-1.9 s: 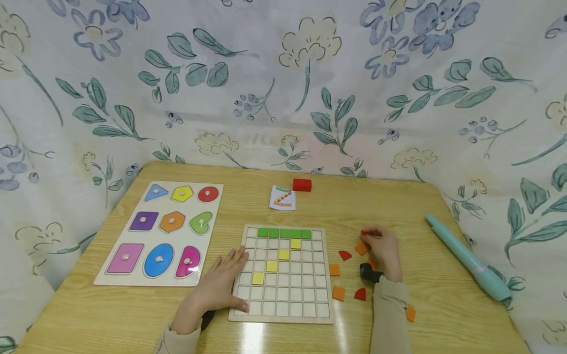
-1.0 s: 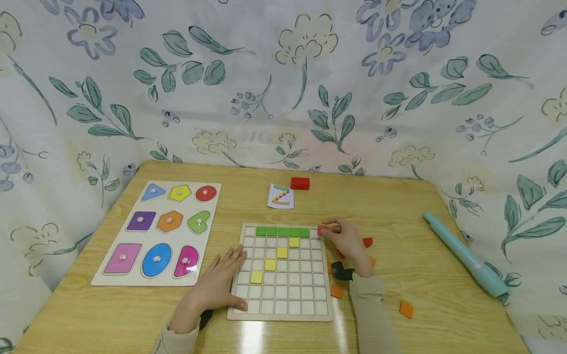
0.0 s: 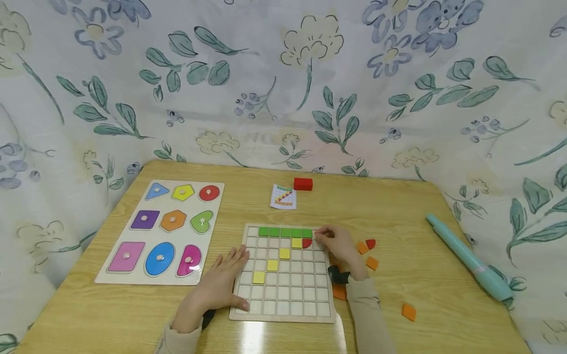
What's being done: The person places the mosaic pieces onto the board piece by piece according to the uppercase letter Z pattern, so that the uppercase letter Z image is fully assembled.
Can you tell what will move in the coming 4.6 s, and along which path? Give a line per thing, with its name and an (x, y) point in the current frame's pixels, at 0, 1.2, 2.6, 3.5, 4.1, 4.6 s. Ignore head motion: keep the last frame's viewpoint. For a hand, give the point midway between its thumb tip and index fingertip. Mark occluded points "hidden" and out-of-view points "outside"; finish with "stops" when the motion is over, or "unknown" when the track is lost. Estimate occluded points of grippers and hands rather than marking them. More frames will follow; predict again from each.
right hand: (312, 236) (364, 246) (355, 250) (361, 246) stops

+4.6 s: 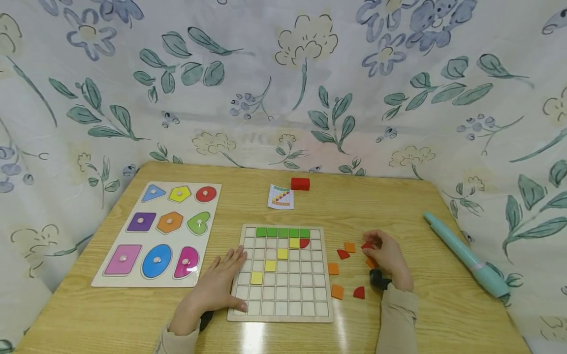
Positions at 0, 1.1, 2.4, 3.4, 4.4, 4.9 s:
red quarter-circle mosaic tile: (368, 245) (329, 242) (294, 253) stops
right hand: (359, 243) (322, 239) (292, 246) (335, 254) (341, 256) (339, 248)

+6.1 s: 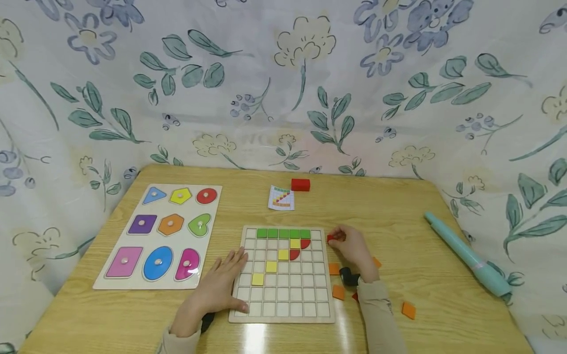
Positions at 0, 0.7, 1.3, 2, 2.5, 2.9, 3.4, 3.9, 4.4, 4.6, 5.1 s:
red quarter-circle mosaic tile: (331, 237) (313, 240) (287, 263) (282, 266) stops
right hand: (323, 240) (308, 242) (285, 260) (278, 263) (299, 255) (344, 270) (357, 293) (352, 297) stops

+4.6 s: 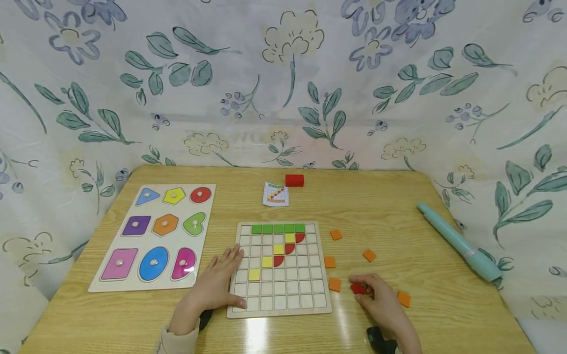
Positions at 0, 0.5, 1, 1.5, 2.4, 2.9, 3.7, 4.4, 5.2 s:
red quarter-circle mosaic tile: (357, 288) (353, 287) (337, 276) (285, 265) (264, 275) stops
orange square mosaic tile: (336, 234) (336, 234) (336, 234) (336, 234) (336, 234) (335, 234) (335, 235) (334, 232) (262, 271)
right hand: (347, 289) (347, 287) (330, 270) (281, 263) (260, 271) (302, 237) (331, 233) (329, 234) (258, 270)

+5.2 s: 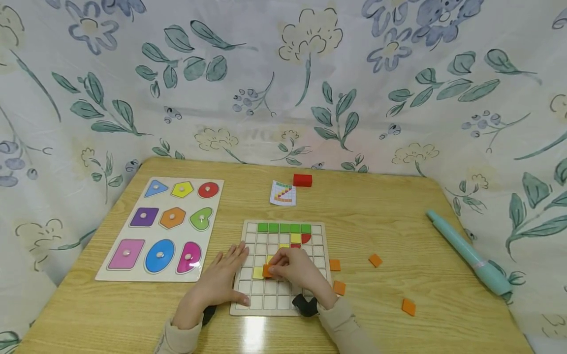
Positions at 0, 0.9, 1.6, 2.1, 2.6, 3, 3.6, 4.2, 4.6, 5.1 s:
orange square mosaic tile: (268, 270) (256, 286) stops
orange square mosaic tile: (335, 265) (335, 265) (335, 265) (336, 265) (336, 264) (327, 254) (272, 282) (271, 287) stops
right hand: (264, 269) (254, 286) (324, 256) (333, 265) (333, 266) (323, 254) (268, 279) (275, 274) (323, 265) (336, 284)

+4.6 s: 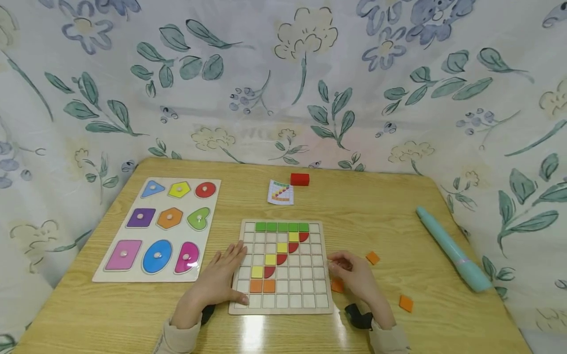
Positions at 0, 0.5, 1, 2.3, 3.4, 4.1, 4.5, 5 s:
orange square mosaic tile: (337, 285) (337, 285) (338, 282) (281, 286) stops
orange square mosaic tile: (372, 258) (372, 258) (372, 258) (372, 258) (373, 257) (371, 256) (347, 246) (299, 281)
right hand: (321, 263) (334, 281) (333, 284) (277, 284) (373, 249) (361, 256) (342, 244) (291, 277)

